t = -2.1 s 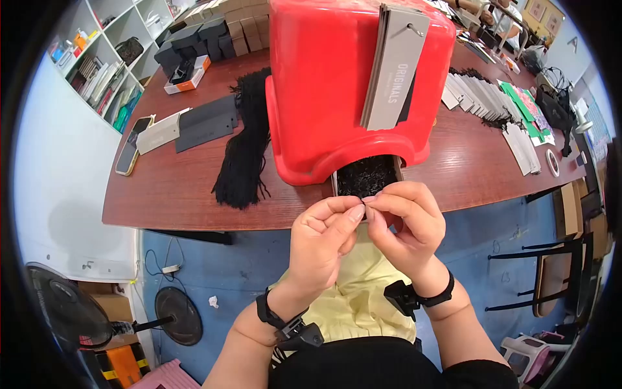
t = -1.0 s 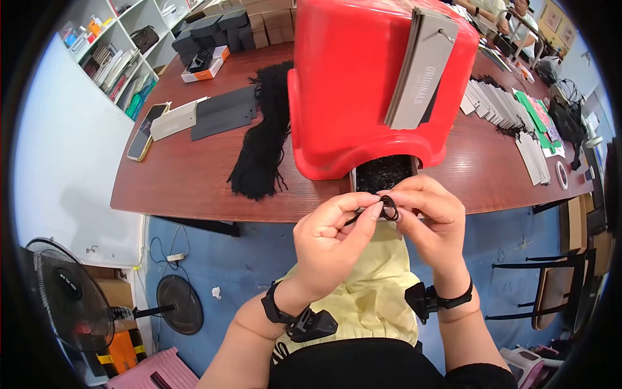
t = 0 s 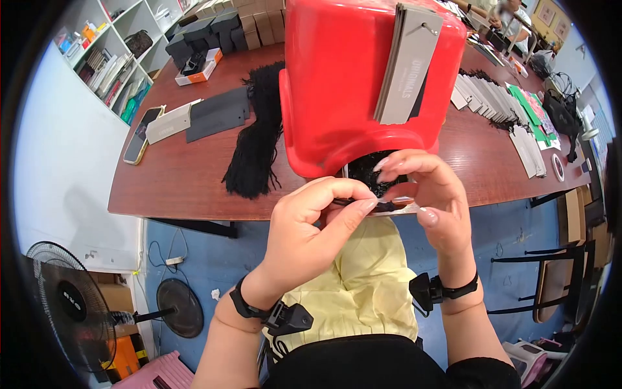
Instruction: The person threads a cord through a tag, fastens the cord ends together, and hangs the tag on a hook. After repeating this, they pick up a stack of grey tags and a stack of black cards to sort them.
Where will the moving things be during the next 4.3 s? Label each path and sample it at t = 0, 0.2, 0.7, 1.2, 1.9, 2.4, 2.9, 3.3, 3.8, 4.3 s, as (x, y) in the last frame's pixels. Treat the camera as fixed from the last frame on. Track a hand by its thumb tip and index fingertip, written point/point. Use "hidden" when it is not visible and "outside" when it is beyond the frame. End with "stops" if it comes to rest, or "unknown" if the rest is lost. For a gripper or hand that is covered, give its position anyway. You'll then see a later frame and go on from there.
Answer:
black cord: (381, 205) (394, 201) (385, 205) (404, 231) (394, 237) (406, 229) (418, 221) (426, 215) (420, 177) (412, 141)
left hand: (363, 204)/(363, 197) (371, 202)/(371, 194) (367, 200)/(368, 195) (364, 235)/(370, 220) (337, 230)/(341, 227) (395, 280)/(397, 273) (395, 244)/(403, 237) (403, 119)/(388, 100) (409, 119)/(398, 113) (400, 112)/(391, 108)
right hand: (409, 212)/(402, 168) (391, 217)/(386, 191) (406, 216)/(400, 205) (435, 240)/(432, 226) (441, 242)/(436, 236) (419, 277)/(423, 228) (412, 239)/(406, 242) (441, 222)/(441, 228) (461, 168)/(459, 170) (423, 119)/(421, 112)

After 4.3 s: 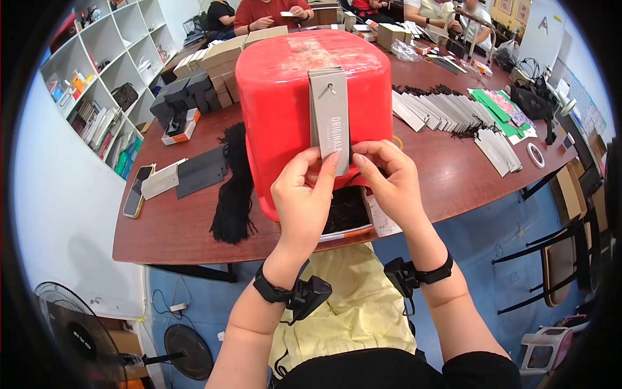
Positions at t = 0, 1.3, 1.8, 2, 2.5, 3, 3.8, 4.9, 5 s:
black cord: (352, 179) (353, 107) (356, 105) (357, 110) (357, 135) (355, 185) (382, 199) hidden hidden
grey ORIGINALS tag: (331, 124) (325, 129) (325, 132) (339, 136) (328, 179) (327, 224) (342, 261) (496, 149) (497, 147)
left hand: (334, 158)/(328, 156) (328, 145)/(324, 148) (329, 157)/(323, 139) (326, 165)/(323, 146) (320, 197)/(322, 179) (324, 240)/(328, 226) (330, 278)/(340, 265) (284, 245)/(283, 231) (260, 240)/(259, 225)
right hand: (357, 158)/(357, 152) (371, 85)/(374, 55) (372, 105)/(372, 92) (374, 90)/(359, 89) (358, 86)/(356, 102) (390, 200)/(368, 154) (435, 131)/(435, 120) (504, 161)/(508, 166) (503, 160)/(508, 163)

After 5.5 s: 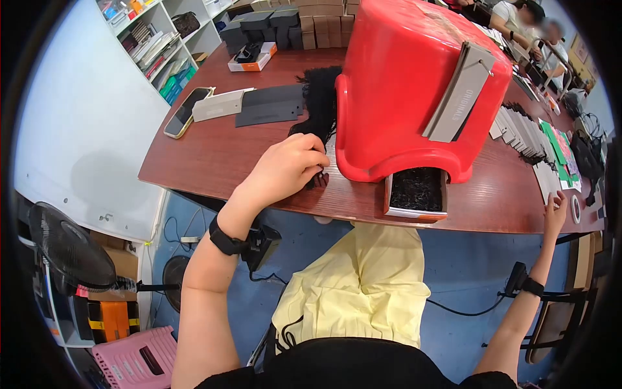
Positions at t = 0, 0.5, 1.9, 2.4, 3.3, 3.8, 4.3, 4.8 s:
black cord: hidden hidden (387, 160) (385, 163) (374, 164) (381, 172) (405, 218) (387, 224)
left hand: (320, 168)/(322, 164) (323, 167)/(324, 164) (432, 188)/(434, 185) (434, 190)/(434, 186) (422, 190)/(420, 183) (419, 207)/(423, 198) (431, 283)/(435, 276) (356, 253)/(357, 253)
right hand: (551, 195)/(557, 191) (516, 181)/(522, 164) (454, 172)/(453, 170) (454, 171)/(453, 169) (448, 182)/(442, 181) (437, 191)/(437, 196) (460, 218)/(441, 242) (387, 247)/(376, 253)

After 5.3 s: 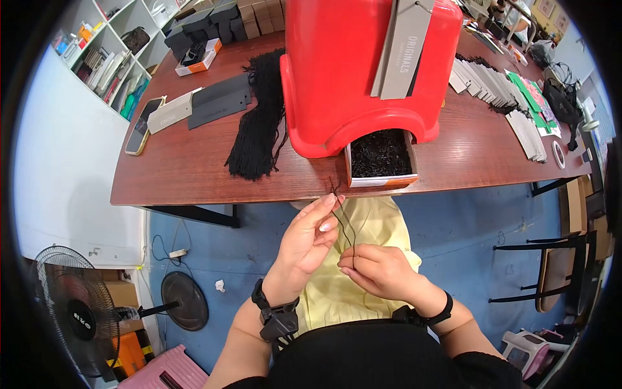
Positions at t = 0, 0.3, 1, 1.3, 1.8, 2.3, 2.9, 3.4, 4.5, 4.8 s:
black cord: (348, 230) (348, 213) (403, 235) (407, 226) (401, 210) (400, 194) (402, 210) (400, 195) (408, 197) (398, 191)
left hand: (327, 198)/(333, 199) (339, 209)/(341, 209) (387, 246)/(386, 242) (390, 243)/(388, 239) (387, 208)/(384, 214) (394, 208)/(394, 196) (404, 211)/(410, 201) (391, 205)/(397, 200) (393, 202)/(403, 194) (387, 196)/(390, 181)
right hand: (346, 270)/(353, 265) (378, 252)/(378, 241) (421, 249)/(396, 206) (411, 233)/(403, 212) (414, 212)/(411, 203) (407, 192)/(407, 181) (410, 200)/(400, 197) (412, 191)/(402, 188) (401, 184)/(394, 174) (404, 194)/(397, 183)

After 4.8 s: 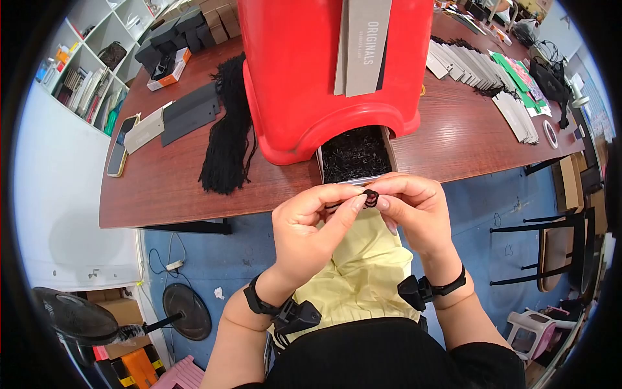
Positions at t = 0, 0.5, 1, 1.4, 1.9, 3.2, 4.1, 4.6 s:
black cord: (369, 198) (366, 200) (367, 203) (363, 200) (365, 199) (331, 205) (345, 219) (336, 211)
left hand: (357, 205)/(359, 189) (357, 203)/(357, 188) (354, 205)/(358, 191) (354, 202)/(357, 185) (341, 207)/(341, 195) (242, 178)/(252, 221) (309, 232)/(283, 265) (263, 213)/(272, 246)
right hand: (377, 201)/(368, 190) (372, 198)/(372, 190) (370, 203)/(363, 194) (372, 199)/(368, 191) (391, 197)/(388, 190) (387, 205)/(388, 211) (388, 196)/(393, 198) (392, 197)/(397, 200)

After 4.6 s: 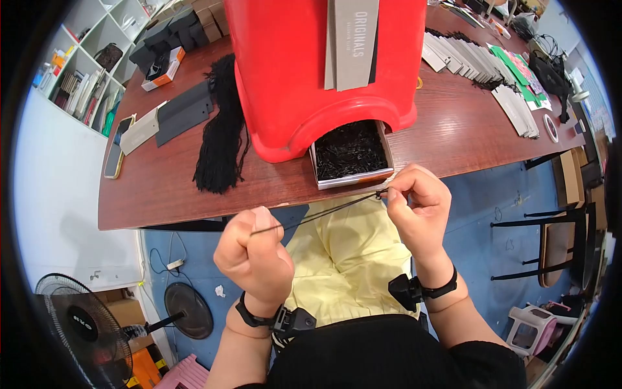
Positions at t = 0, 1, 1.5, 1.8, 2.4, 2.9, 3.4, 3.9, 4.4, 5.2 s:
black cord: (328, 210) (374, 220) (400, 178) (420, 141) (432, 125) outside (405, 7) (394, 9) (384, 4) (464, 124)
grey ORIGINALS tag: (356, 35) (356, 35) (356, 35) (356, 35) (368, 34) (365, 39) (359, 45) (386, 70) (376, 93) (382, 169)
left hand: (253, 214)/(263, 246) (339, 239)/(342, 227) (388, 183)/(398, 164) (349, 94)/(333, 73) (384, 73)/(359, 61) (362, 74)/(354, 64) (334, 89)/(328, 57) (336, 107)/(340, 73) (325, 125)/(328, 97) (337, 219)/(350, 186)
right hand: (387, 194)/(393, 198) (401, 218)/(401, 214) (410, 201)/(382, 184) (430, 158)/(420, 177) (440, 148)/(434, 166) outside/(384, 28) outside/(400, 6) outside/(387, 15) outside (489, 151)/(451, 19)

